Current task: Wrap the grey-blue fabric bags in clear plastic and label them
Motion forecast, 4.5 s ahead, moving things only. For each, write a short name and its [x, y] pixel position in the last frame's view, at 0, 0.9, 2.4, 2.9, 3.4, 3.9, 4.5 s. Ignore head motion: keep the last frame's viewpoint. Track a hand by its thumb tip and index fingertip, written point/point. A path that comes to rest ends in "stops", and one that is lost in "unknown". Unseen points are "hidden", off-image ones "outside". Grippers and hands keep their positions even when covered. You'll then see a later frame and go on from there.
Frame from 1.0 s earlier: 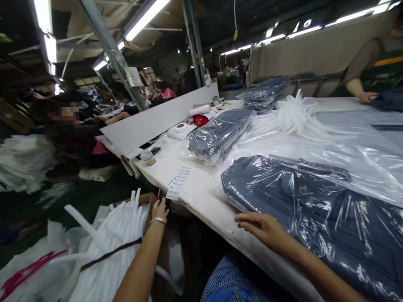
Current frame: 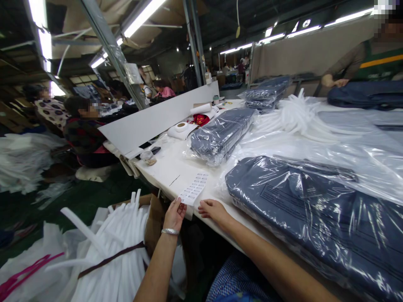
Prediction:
strip of barcode labels: [194, 189] [205, 194] [204, 192] [204, 193] [201, 191] [194, 183] [194, 183]
small barcode sticker: hidden hidden hidden [195, 205] [182, 202] [184, 198] [259, 213]
left hand: [181, 199]/[180, 198] [200, 209]/[194, 198] [198, 209]/[195, 203] [196, 211]/[194, 199] [183, 201]/[180, 196] [192, 202]/[184, 192] [253, 218]/[248, 201]
right hand: [200, 202]/[199, 205] [204, 205]/[204, 204] [202, 209]/[200, 203] [201, 210]/[201, 204] [201, 206]/[201, 202] [209, 204]/[210, 200] [267, 218]/[263, 217]

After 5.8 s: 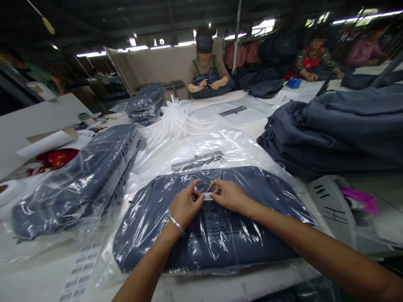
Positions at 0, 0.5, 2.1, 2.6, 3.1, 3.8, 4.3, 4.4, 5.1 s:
plastic-wrapped grey-blue bag: [212, 220] [212, 220] [220, 207] [25, 170] [33, 182] [38, 213] [69, 169] [65, 177] [67, 169]
small barcode sticker: [207, 196] [208, 198] [195, 193] hidden hidden hidden hidden hidden hidden
left hand: [202, 196]/[200, 180] [202, 199]/[202, 184] [86, 236]/[97, 232] unknown

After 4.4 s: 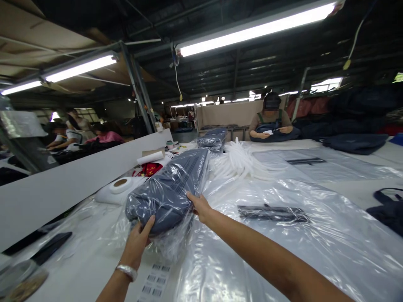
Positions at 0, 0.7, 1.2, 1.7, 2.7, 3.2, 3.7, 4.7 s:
black hang tag: hidden hidden hidden hidden hidden [313, 297] [274, 258] [250, 234]
right hand: [188, 193]/[191, 192] outside unknown

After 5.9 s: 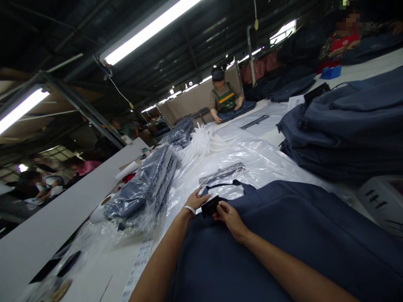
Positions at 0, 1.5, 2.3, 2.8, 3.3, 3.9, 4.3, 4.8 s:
grey-blue fabric bag with handles: [280, 243] [280, 243] [280, 243] [280, 243] [280, 243] [280, 243] [280, 243] [242, 266]
black hang tag: [210, 206] [205, 223] [206, 244] [212, 235] [215, 236] [216, 248] [213, 238] [212, 239]
left hand: [211, 194]/[203, 187] [200, 222]/[200, 210] [209, 248]/[195, 231] [214, 254]/[219, 239] [218, 253]/[221, 240] [220, 251]/[213, 232] [234, 261]/[232, 244] [237, 264]/[234, 246]
right hand: [217, 205]/[215, 208] [209, 219]/[206, 221] [214, 223]/[209, 215] [216, 221]/[208, 213] [224, 190]/[226, 185] [250, 278]/[238, 261] outside/[241, 283] outside

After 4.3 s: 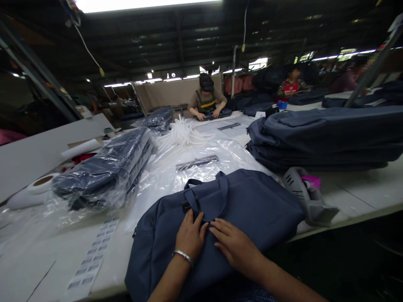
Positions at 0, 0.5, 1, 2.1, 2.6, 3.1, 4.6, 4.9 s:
grey-blue fabric bag with handles: [214, 226] [210, 231] [212, 232] [199, 261] [198, 242] [198, 237] [217, 204] [217, 204]
left hand: [204, 224]/[203, 213] [206, 226]/[204, 215] [203, 221]/[201, 211] [238, 233]/[231, 220] [204, 251]/[203, 230] [206, 255]/[205, 232] [195, 194]/[197, 193] [197, 187]/[195, 190]
right hand: [220, 245]/[209, 232] [256, 252]/[237, 253] [229, 241]/[224, 234] [210, 266]/[184, 270] [216, 290]/[195, 273] unknown

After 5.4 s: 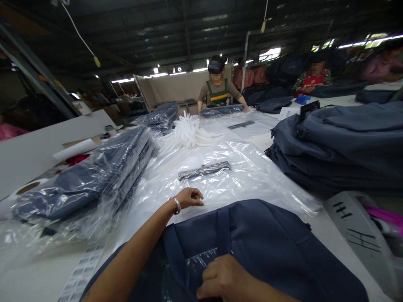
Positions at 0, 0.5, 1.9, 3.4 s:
grey-blue fabric bag with handles: [233, 258] [206, 254] stops
left hand: [205, 204]/[202, 200] [201, 193]/[202, 196] [171, 207]/[172, 203] [173, 184]/[176, 185]
right hand: outside/[198, 301] [206, 202]/[203, 189] [225, 190]/[222, 189] [255, 183]/[244, 178]

